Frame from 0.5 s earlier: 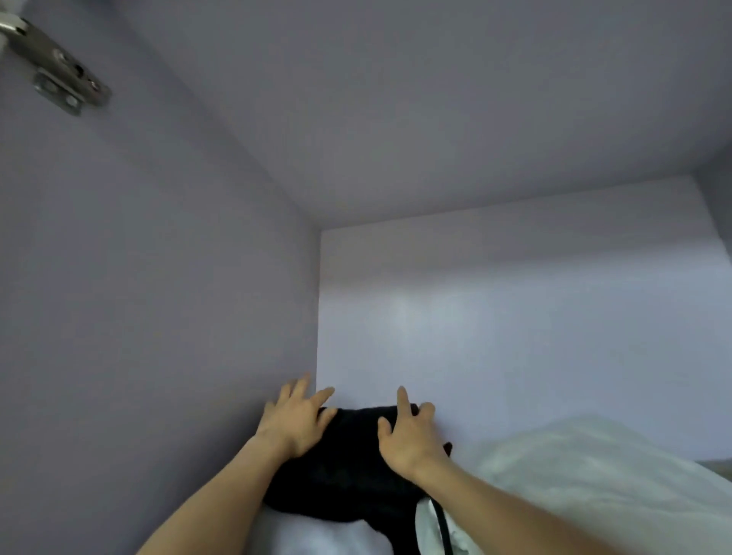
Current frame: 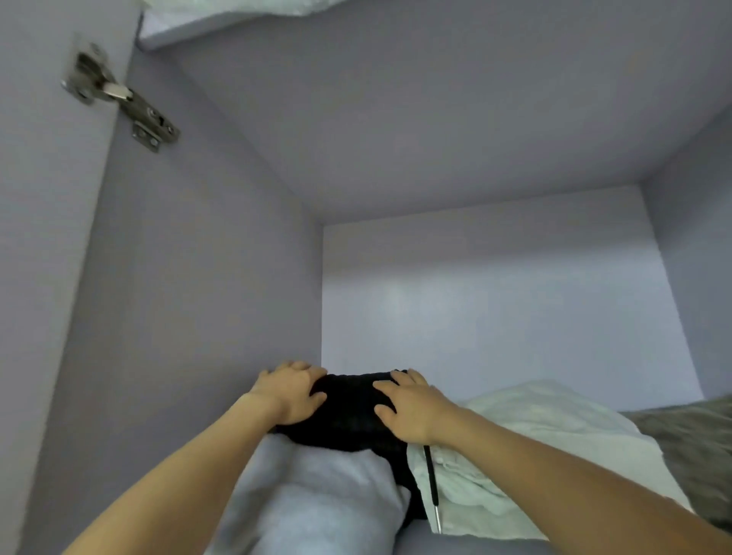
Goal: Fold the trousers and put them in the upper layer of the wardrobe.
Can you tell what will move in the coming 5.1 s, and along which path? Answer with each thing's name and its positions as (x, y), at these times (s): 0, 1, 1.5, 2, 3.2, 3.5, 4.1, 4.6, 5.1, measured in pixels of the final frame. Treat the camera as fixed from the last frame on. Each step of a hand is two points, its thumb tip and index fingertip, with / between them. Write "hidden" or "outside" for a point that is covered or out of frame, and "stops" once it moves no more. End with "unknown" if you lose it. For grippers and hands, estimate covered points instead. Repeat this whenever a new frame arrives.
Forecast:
folded black trousers: (349, 410) (312, 476) (312, 476) (312, 476) hidden hidden hidden hidden hidden
wardrobe door with long black handle: (46, 263) (46, 263) outside hidden hidden hidden hidden hidden hidden

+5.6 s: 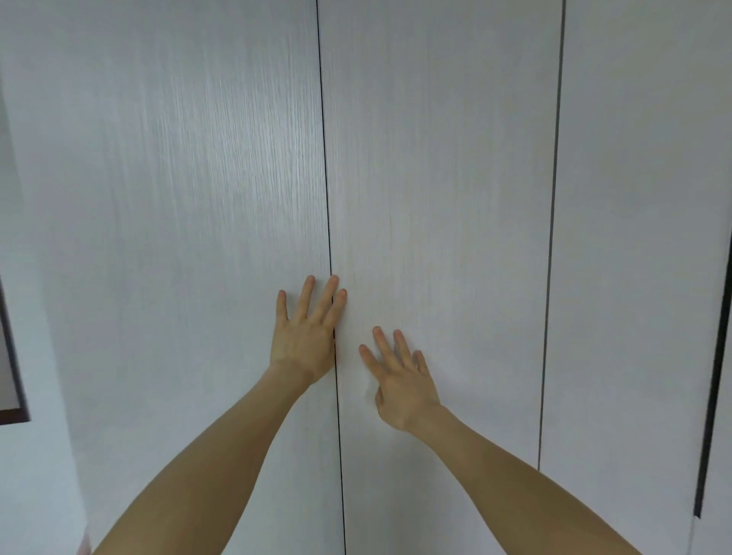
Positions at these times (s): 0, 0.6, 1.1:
left hand: (335, 329)/(339, 282) (336, 318)/(317, 283) (352, 363)/(317, 291)

